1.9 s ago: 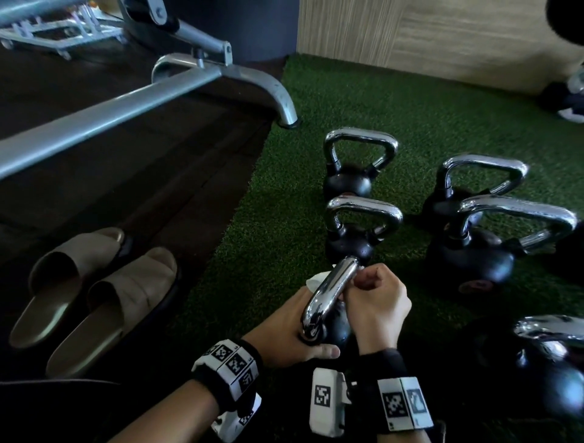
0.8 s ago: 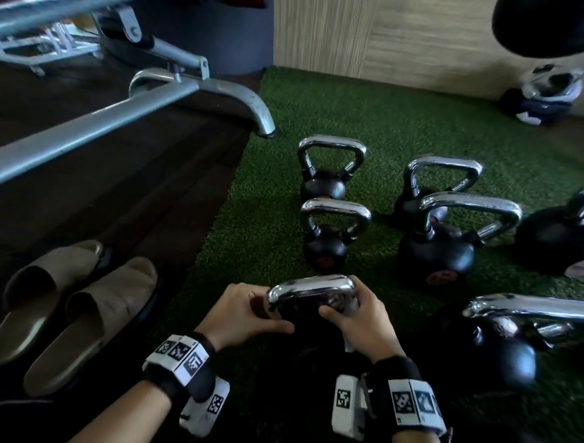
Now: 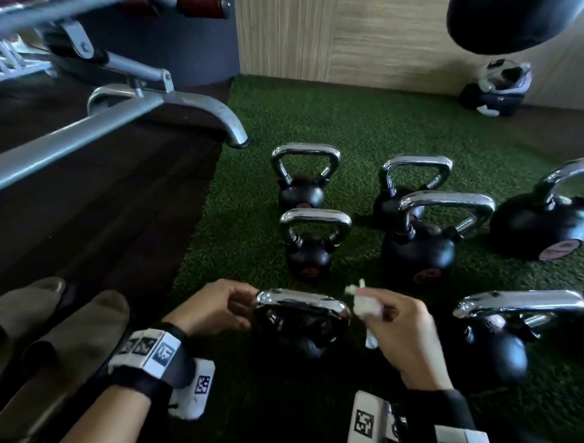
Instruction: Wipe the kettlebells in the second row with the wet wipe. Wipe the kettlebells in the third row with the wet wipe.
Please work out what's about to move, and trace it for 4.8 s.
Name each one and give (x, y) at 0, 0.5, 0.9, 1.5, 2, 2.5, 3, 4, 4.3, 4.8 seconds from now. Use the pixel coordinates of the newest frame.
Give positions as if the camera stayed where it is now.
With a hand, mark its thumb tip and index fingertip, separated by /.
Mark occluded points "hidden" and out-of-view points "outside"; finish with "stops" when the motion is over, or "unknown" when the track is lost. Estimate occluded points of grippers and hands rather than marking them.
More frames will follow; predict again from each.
white wet wipe: (366, 309) (357, 234) (330, 211) (342, 218) (354, 232) (356, 247) (323, 211) (301, 209) (285, 218) (283, 236)
black kettlebell with chrome handle: (312, 244) (311, 232) (306, 229) (310, 222) (313, 214) (315, 206) (315, 206) (318, 239) stops
left hand: (250, 328)/(265, 304) (304, 259)/(297, 237) (311, 246)/(296, 251) (309, 244)/(295, 253) (309, 241)/(295, 250) (296, 261)/(286, 271) (317, 190)/(328, 206) (290, 218)/(306, 200) (278, 226)/(284, 206) (287, 236)/(290, 236)
right hand: (363, 315)/(352, 295) (354, 237)/(355, 215) (329, 213)/(324, 199) (345, 217)/(338, 215) (365, 235)/(350, 233) (352, 247)/(356, 243) (319, 204)/(329, 189) (320, 245)/(326, 242) (321, 248)/(327, 244) (324, 250)/(329, 247)

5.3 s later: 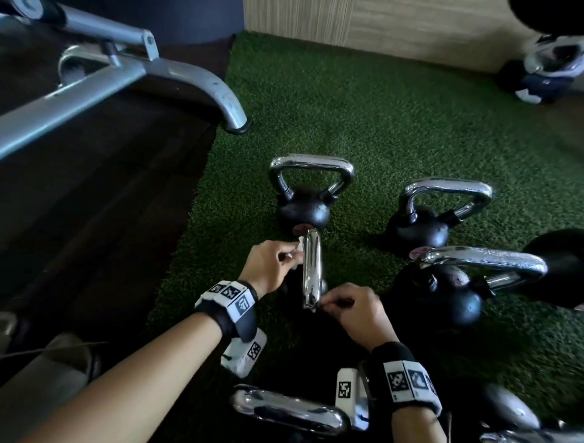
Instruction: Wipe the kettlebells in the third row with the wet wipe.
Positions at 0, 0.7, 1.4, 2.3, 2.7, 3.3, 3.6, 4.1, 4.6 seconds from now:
white wet wipe: (299, 248) (300, 241) (304, 284) (290, 284) (300, 239) (340, 249) (325, 254) (323, 249) (317, 238)
left hand: (301, 253)/(303, 250) (309, 237)/(309, 235) (303, 289)/(300, 278) (289, 289)/(286, 277) (295, 238)/(295, 234) (303, 333)/(291, 254) (316, 308)/(302, 261) (306, 308)/(305, 265) (309, 304)/(311, 270)
right hand: (322, 309)/(321, 300) (303, 288)/(312, 271) (306, 288)/(310, 269) (314, 287)/(318, 271) (303, 257)/(304, 225) (339, 251)/(344, 241) (316, 258)/(321, 249) (322, 251)/(322, 239) (323, 247)/(317, 235)

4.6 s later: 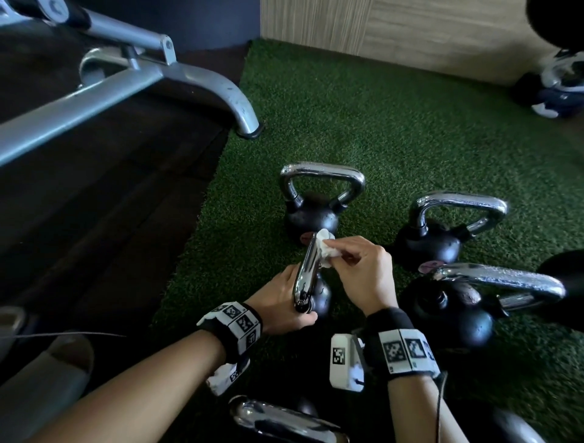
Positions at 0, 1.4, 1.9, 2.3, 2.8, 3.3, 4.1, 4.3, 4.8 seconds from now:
white wet wipe: (326, 248) (305, 297) (315, 279) (323, 267) (306, 256) (342, 271) (362, 256) (367, 251) (382, 240)
left hand: (315, 314)/(317, 280) (310, 324)/(311, 294) (309, 325)/(321, 286) (307, 325)/(322, 263) (308, 324)/(309, 271) (303, 335)/(306, 272) (285, 282)/(323, 249) (282, 284)/(316, 249) (260, 247)/(282, 234)
right hand: (331, 258)/(326, 244) (304, 300)/(297, 293) (311, 291)/(310, 277) (311, 280)/(321, 271) (327, 262)/(327, 262) (336, 270)/(347, 261) (320, 295)/(336, 278) (320, 300)/(336, 279) (365, 257)/(368, 230)

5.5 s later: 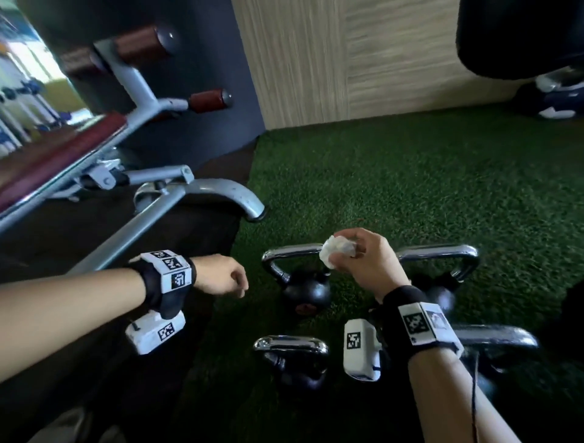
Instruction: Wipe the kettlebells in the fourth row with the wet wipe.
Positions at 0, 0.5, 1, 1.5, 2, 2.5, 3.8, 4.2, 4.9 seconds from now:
white wet wipe: (336, 250) (340, 247) (314, 242) (311, 246) (336, 259) (337, 275) (301, 243) (286, 249) (271, 276)
left hand: (242, 293)/(245, 293) (279, 300)/(271, 286) (295, 281)/(289, 273) (297, 267)/(298, 266) (299, 270)/(298, 267) (292, 291)/(283, 300) (295, 244)/(295, 246) (277, 250)/(274, 255) (271, 277)/(278, 277)
right hand: (330, 261)/(333, 241) (335, 254)/(334, 236) (312, 244)/(312, 232) (318, 244)/(308, 242) (344, 257)/(336, 253) (332, 278)/(331, 273) (316, 288)/(327, 280) (315, 282)/(324, 268) (311, 281)/(326, 273)

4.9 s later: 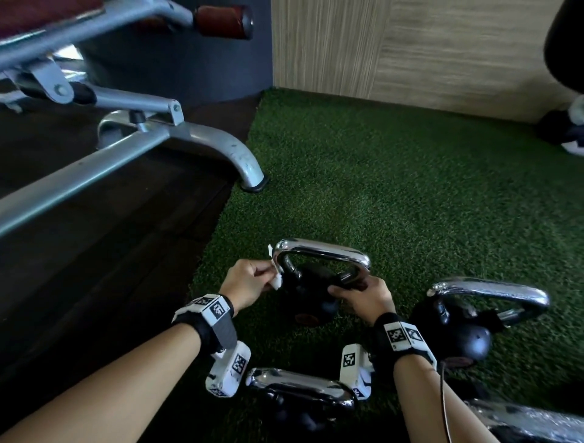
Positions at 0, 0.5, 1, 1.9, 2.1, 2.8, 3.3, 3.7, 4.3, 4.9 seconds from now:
white wet wipe: (275, 272) (284, 259) (302, 249) (307, 238) (310, 251) (305, 300) (293, 256) (299, 234) (346, 264) (324, 265)
left hand: (273, 273)/(284, 275) (296, 253)/(286, 264) (303, 256)/(304, 258) (311, 245)/(307, 243) (311, 262)/(304, 256) (303, 305)/(299, 307) (295, 259)/(288, 255) (307, 228)/(295, 236) (340, 322)/(303, 263) (317, 322)/(320, 264)
right hand: (327, 290)/(340, 278) (333, 319)/(343, 305) (310, 290)/(311, 272) (309, 291)/(313, 275) (310, 289)/(312, 275) (309, 294)/(314, 276) (331, 242)/(329, 226) (304, 244)/(306, 218) (346, 265)/(349, 255) (325, 259)/(328, 256)

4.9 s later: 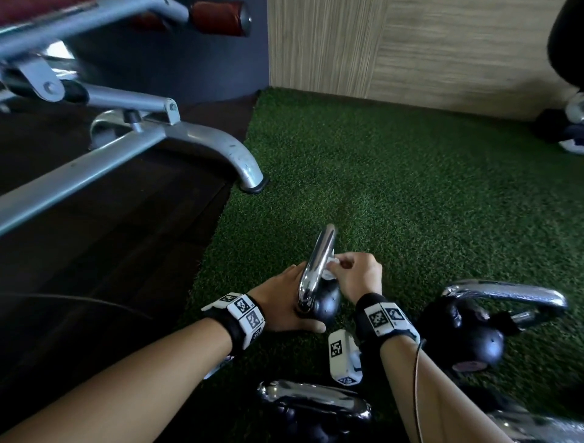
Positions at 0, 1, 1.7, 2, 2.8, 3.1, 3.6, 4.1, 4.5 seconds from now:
white wet wipe: (330, 268) (323, 249) (311, 304) (317, 308) (292, 283) (317, 276) (329, 255) (340, 235) (335, 242)
left hand: (326, 328)/(327, 268) (322, 317)/(318, 269) (321, 306)/(317, 275) (327, 314)/(312, 286) (320, 322)/(320, 289) (320, 318)/(320, 275) (321, 320)/(320, 260) (319, 313)/(315, 263) (318, 305)/(315, 259)
right hand: (331, 261)/(334, 258) (336, 251)/(320, 241) (313, 297)/(319, 288) (318, 304)/(315, 296) (314, 297)/(301, 289) (318, 277)/(315, 267) (320, 269)/(329, 259) (331, 237)/(340, 240) (332, 244)/(333, 246)

